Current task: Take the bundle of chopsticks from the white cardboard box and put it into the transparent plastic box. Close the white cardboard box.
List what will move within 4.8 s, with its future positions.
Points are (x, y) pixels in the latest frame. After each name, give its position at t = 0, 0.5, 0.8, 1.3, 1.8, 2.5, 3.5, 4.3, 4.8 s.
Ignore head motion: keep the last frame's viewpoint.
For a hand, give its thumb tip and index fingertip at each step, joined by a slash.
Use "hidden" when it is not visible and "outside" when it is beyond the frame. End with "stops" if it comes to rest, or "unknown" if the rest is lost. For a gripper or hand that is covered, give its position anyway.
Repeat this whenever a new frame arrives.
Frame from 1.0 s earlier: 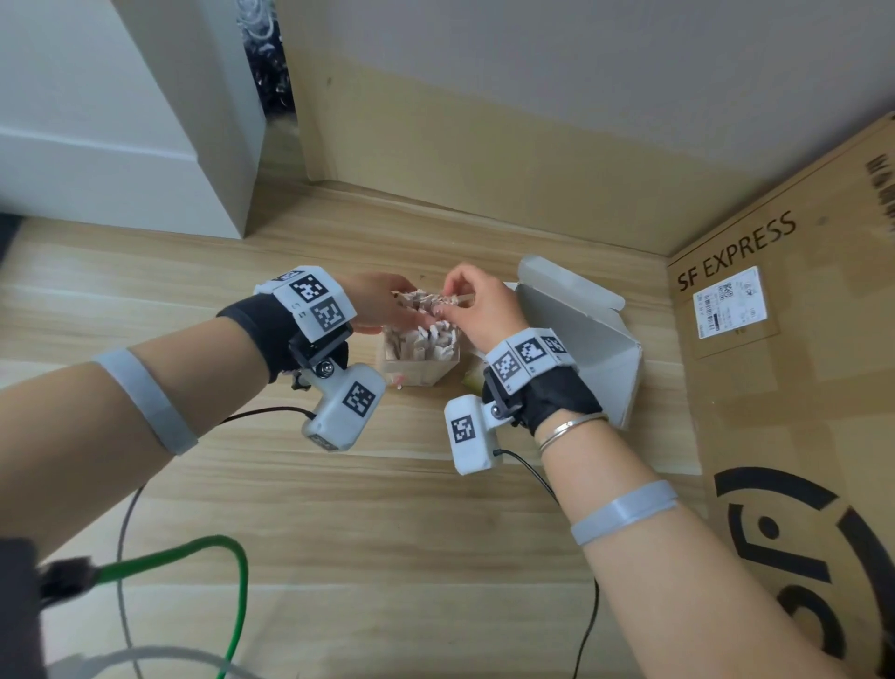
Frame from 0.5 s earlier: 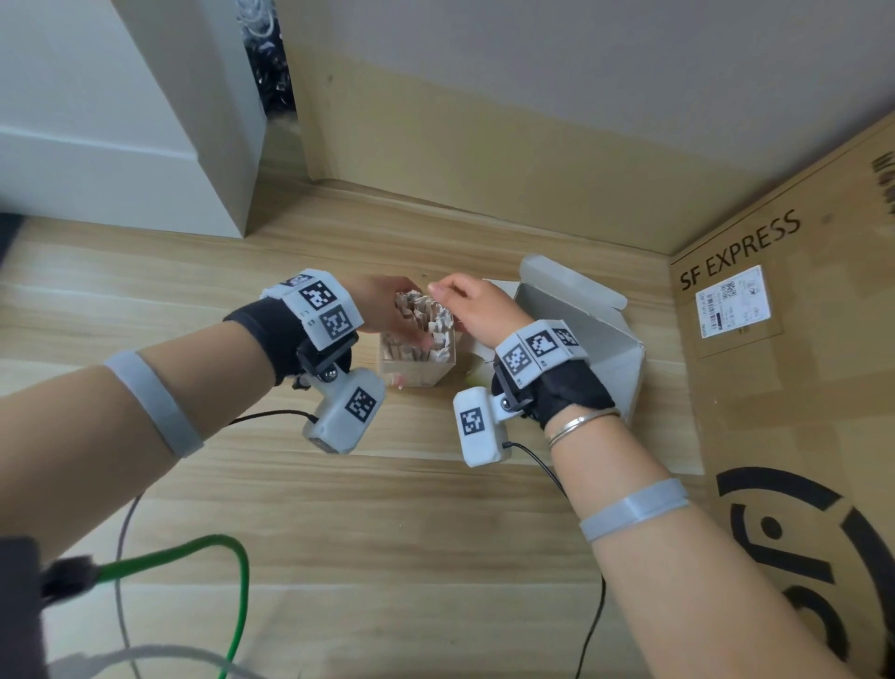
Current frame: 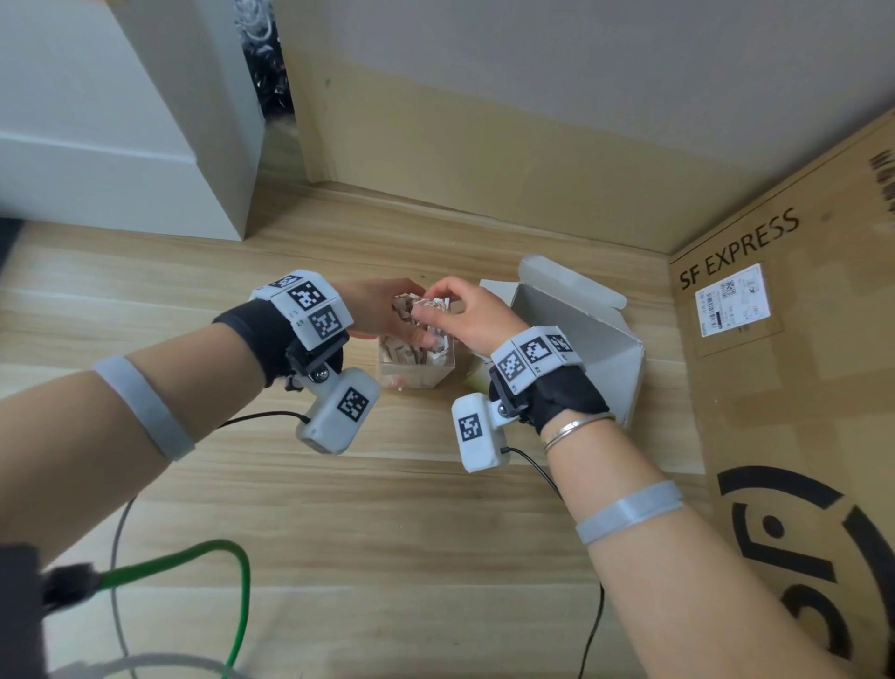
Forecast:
bundle of paper-wrapped chopsticks: (421, 319) (424, 316) (424, 318) (428, 329) (427, 264) (406, 195) (395, 188) stops
transparent plastic box: (417, 364) (417, 364) (417, 364) (416, 371) (417, 306) (399, 241) (388, 230) stops
white cardboard box: (576, 353) (576, 353) (576, 353) (576, 353) (576, 353) (576, 353) (576, 353) (576, 353) (530, 373)
left hand: (436, 347)/(422, 300) (426, 363)/(418, 296) (426, 366)/(420, 291) (418, 377)/(419, 292) (403, 311)/(407, 229) (390, 222)/(379, 146) (470, 234)/(459, 150) (533, 325)/(517, 266) (441, 326)/(441, 293)
right hand: (411, 309)/(424, 299) (404, 323)/(422, 302) (409, 329)/(424, 301) (418, 385)/(426, 294) (418, 307)/(429, 228) (401, 225)/(419, 159) (471, 234)/(485, 183) (552, 334)/(547, 308) (577, 326)/(579, 304)

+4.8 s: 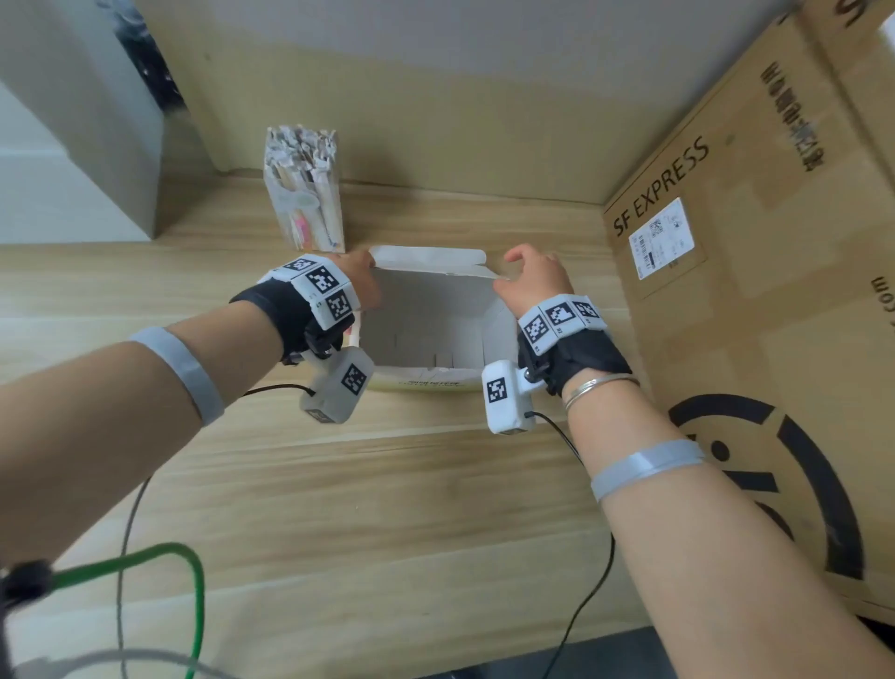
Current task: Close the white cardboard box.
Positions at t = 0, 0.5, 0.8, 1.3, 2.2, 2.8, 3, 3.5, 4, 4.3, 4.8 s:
white cardboard box: (434, 322) (421, 322) (418, 323) (416, 322) (420, 312) (430, 329) (433, 333) (438, 333) (435, 332) (434, 329) (450, 222)
left hand: (369, 299)/(367, 267) (365, 300)/(353, 270) (359, 297)/(357, 268) (362, 228)/(355, 242) (367, 297)/(367, 268) (383, 256)/(403, 248) (440, 349)/(449, 287) (439, 356)/(460, 282) (426, 305)/(375, 250) (426, 311)/(374, 250) (415, 229)/(380, 187)
right hand: (504, 280)/(506, 258) (501, 280)/(527, 241) (485, 270)/(497, 258) (509, 297)/(493, 292) (499, 289)/(501, 267) (503, 304)/(488, 279) (502, 307)/(485, 274) (473, 292)/(486, 257) (462, 292)/(511, 255) (453, 313)/(516, 262) (475, 217)/(531, 182)

